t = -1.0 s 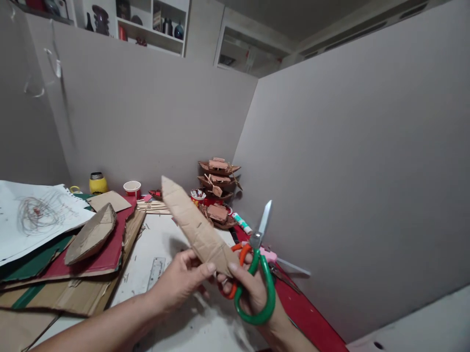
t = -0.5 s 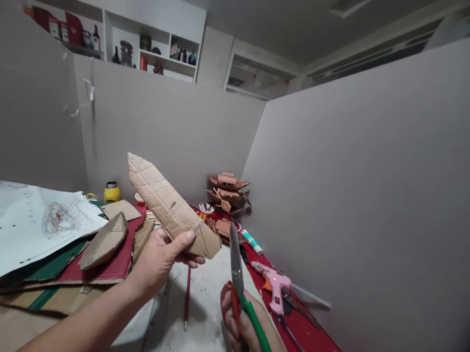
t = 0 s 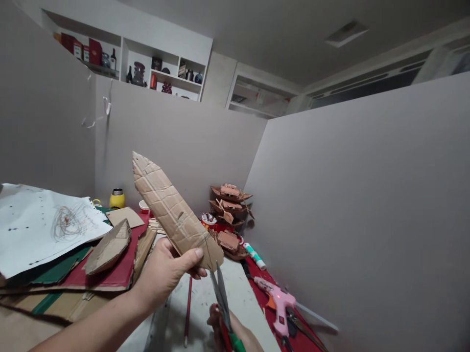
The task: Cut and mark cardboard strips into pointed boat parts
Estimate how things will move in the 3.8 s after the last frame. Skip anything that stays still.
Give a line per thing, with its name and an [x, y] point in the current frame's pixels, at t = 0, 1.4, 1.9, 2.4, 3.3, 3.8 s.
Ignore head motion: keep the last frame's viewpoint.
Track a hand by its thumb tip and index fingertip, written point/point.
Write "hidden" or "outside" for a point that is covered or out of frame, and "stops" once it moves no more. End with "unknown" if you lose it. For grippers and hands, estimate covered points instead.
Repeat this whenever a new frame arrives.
pointed brown cardboard strip: [176, 214] [181, 224] [182, 229] [182, 230] [190, 242] [193, 249]
scissors with green and orange handles: [226, 318] hidden [229, 318] [230, 321] [234, 325] hidden
left hand: [208, 250]/[209, 253] [209, 253]/[210, 254] [211, 256]/[211, 254] [207, 251]/[208, 248] [213, 261]/[217, 264] [219, 271]/[218, 279]

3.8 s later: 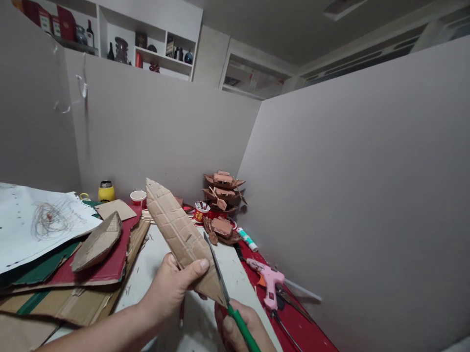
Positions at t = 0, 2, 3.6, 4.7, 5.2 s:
pointed brown cardboard strip: [184, 240] [237, 270] outside [196, 344] outside
scissors with green and orange handles: hidden [312, 316] [267, 347] [253, 349] outside

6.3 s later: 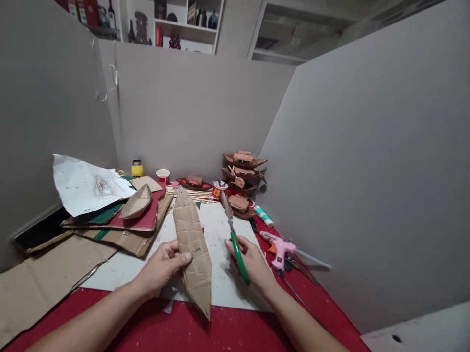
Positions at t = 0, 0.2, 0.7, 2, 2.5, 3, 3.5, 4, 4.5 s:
pointed brown cardboard strip: [192, 248] [194, 252] [214, 283] [217, 270] [220, 266] [227, 270] [216, 288] [228, 273] [223, 251]
scissors with green and orange handles: [234, 238] [231, 243] [239, 246] stops
left hand: [195, 254]/[199, 257] [195, 252]/[195, 264] [214, 283]/[218, 293] [212, 275]/[214, 292] [211, 270]/[210, 285] [210, 270]/[210, 286] [214, 270]/[210, 284] [214, 279]/[211, 290] [208, 270]/[210, 283]
right hand: [226, 241]/[229, 248] [234, 247]/[236, 248] [220, 257]/[217, 263] [216, 268]/[212, 269] [215, 269]/[210, 276] unknown

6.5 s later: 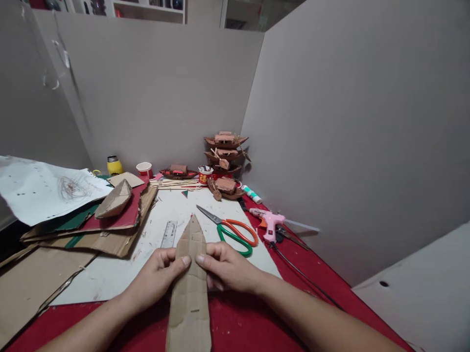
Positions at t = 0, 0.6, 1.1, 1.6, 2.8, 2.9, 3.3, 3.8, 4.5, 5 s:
pointed brown cardboard strip: [190, 293] [190, 296] [195, 308] [188, 272] [187, 271] [184, 281] [184, 285] [107, 180] [114, 190] [161, 246]
left hand: [195, 259]/[203, 277] [195, 259]/[197, 280] [198, 268]/[195, 288] [175, 235]/[176, 249] [181, 246]/[180, 248] [185, 251]/[185, 254] [197, 270]/[205, 273] [112, 177]/[104, 174] [111, 179]/[111, 181] [159, 222]/[156, 214]
right hand: [196, 255]/[203, 273] [192, 252]/[200, 268] [196, 264]/[214, 275] [194, 258]/[203, 275] [199, 242]/[199, 257] [198, 243]/[198, 253] [197, 248]/[197, 257] [196, 245]/[193, 247] [190, 256]/[194, 266] [233, 227]/[230, 225]

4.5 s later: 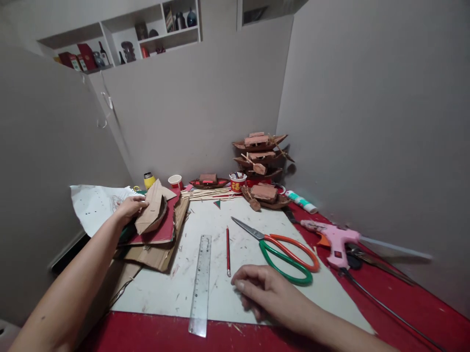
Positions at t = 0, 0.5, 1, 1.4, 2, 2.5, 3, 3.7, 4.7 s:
pointed brown cardboard strip: [152, 205] [200, 270] [228, 311] [235, 325] [253, 321] [241, 310] [232, 303] [235, 315] [229, 322]
scissors with green and orange handles: [272, 245] [268, 244] [267, 247] [307, 261] [293, 273] [285, 246] [279, 273] [280, 280] [278, 284]
left hand: [149, 196]/[149, 197] [196, 245]/[192, 234] [224, 288]/[215, 272] [233, 301]/[223, 285] [264, 292]/[253, 277] [246, 236]/[238, 209] [239, 231]/[243, 223] [249, 243]/[253, 238] [251, 247]/[256, 234]
right hand: [232, 280]/[237, 291] [281, 246]/[276, 243] [276, 254]/[277, 247] [271, 266]/[275, 270] [259, 301]/[274, 273] [269, 254]/[265, 249] [277, 297]/[259, 273] [281, 304]/[258, 284] [274, 304]/[265, 296]

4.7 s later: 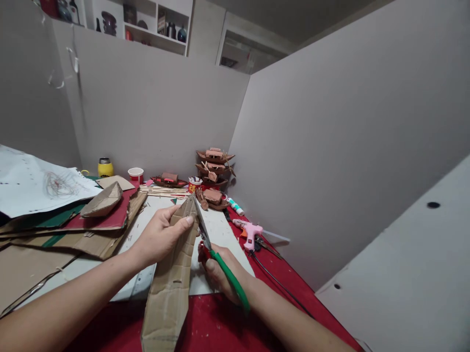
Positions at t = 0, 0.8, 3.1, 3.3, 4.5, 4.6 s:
pointed brown cardboard strip: [172, 279] [169, 284] [229, 239] [230, 236] [195, 248] [181, 226]
scissors with green and orange handles: [211, 252] [210, 256] [258, 218] [258, 217] [233, 238] [229, 237]
right hand: [207, 262]/[201, 266] [203, 262]/[207, 275] [239, 215]/[230, 203] [241, 215]/[231, 204] [214, 242]/[215, 245] [215, 242]/[214, 246]

